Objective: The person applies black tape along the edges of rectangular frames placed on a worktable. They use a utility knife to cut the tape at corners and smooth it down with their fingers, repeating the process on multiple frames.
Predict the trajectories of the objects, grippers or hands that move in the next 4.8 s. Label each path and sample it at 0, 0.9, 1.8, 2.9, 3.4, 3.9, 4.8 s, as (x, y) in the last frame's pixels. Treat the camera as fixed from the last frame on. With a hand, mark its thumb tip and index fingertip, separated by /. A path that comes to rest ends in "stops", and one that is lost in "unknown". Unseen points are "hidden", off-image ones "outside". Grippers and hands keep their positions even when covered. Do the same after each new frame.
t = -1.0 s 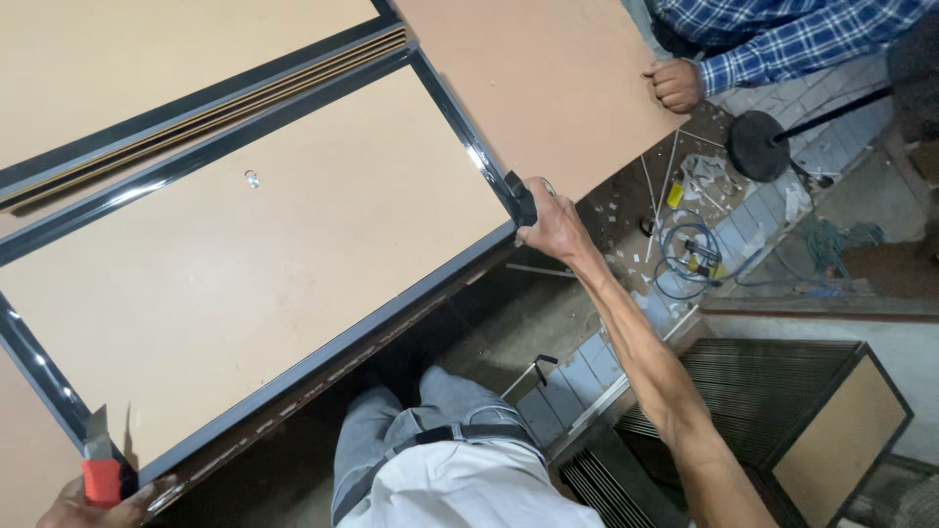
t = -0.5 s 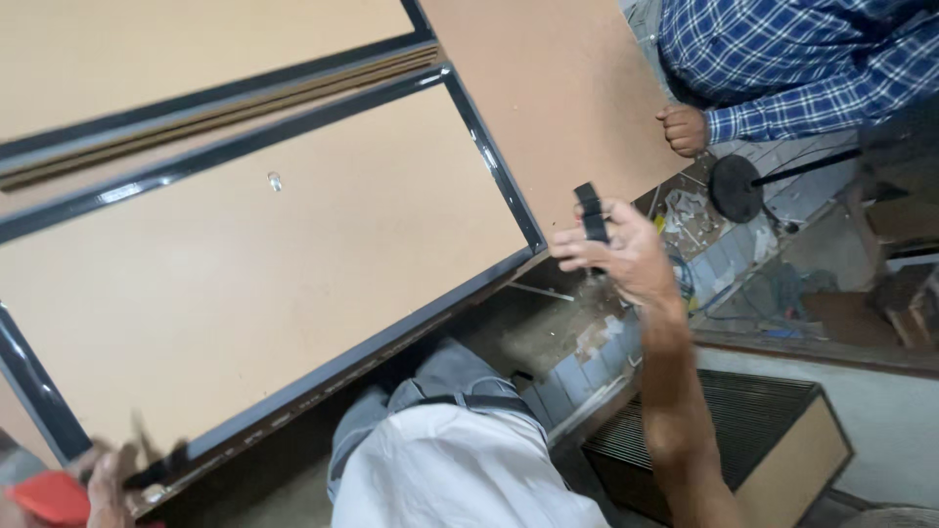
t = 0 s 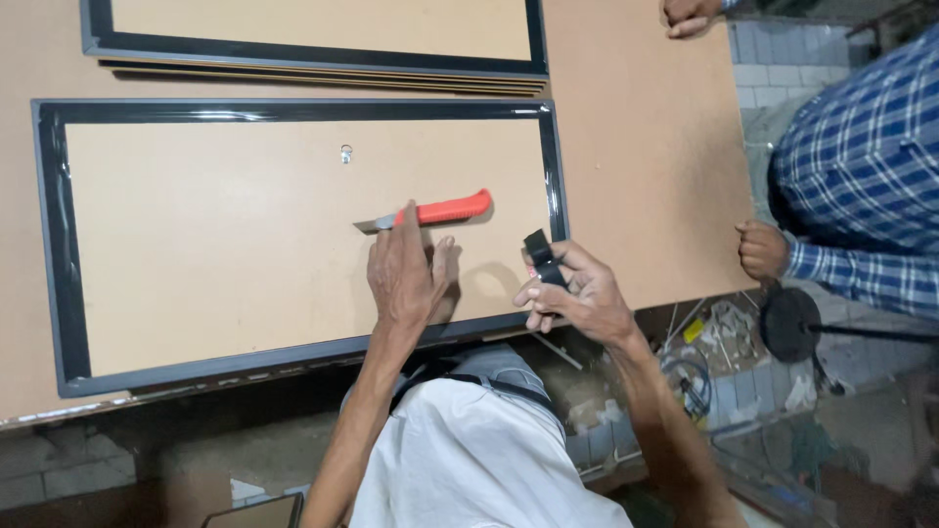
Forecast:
black tape roll: (544, 264) (540, 316) (377, 309) (597, 288) (577, 290) (563, 285) (563, 281)
left hand: (441, 240)/(404, 198) (329, 319)/(321, 317) (96, 336)/(65, 343) unknown
right hand: (534, 287)/(532, 259) (541, 332)/(504, 285) (389, 312)/(359, 275) (575, 293)/(573, 284) (560, 294)/(557, 287) (552, 288)/(551, 282) (556, 279)/(550, 279)

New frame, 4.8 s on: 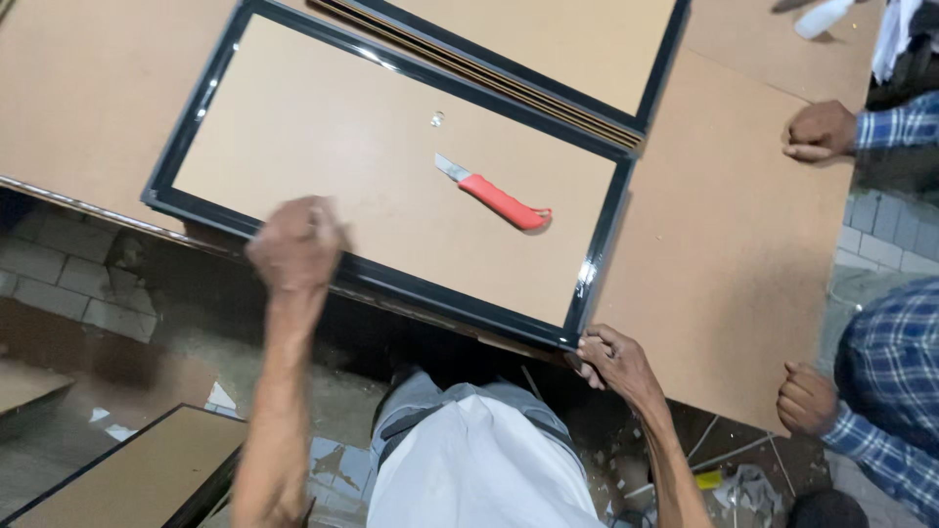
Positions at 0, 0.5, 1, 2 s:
red utility knife: (494, 197) (512, 261) (390, 240) (156, 201)
black tape roll: (590, 349) (576, 352) (559, 348) (587, 336)
left hand: (322, 195)/(315, 201) (510, 254)/(498, 231) (539, 411)/(546, 345) (197, 232)/(186, 234)
right hand: (583, 343)/(577, 341) (561, 347)/(559, 353) (555, 343)/(555, 352) (553, 353)/(593, 319)

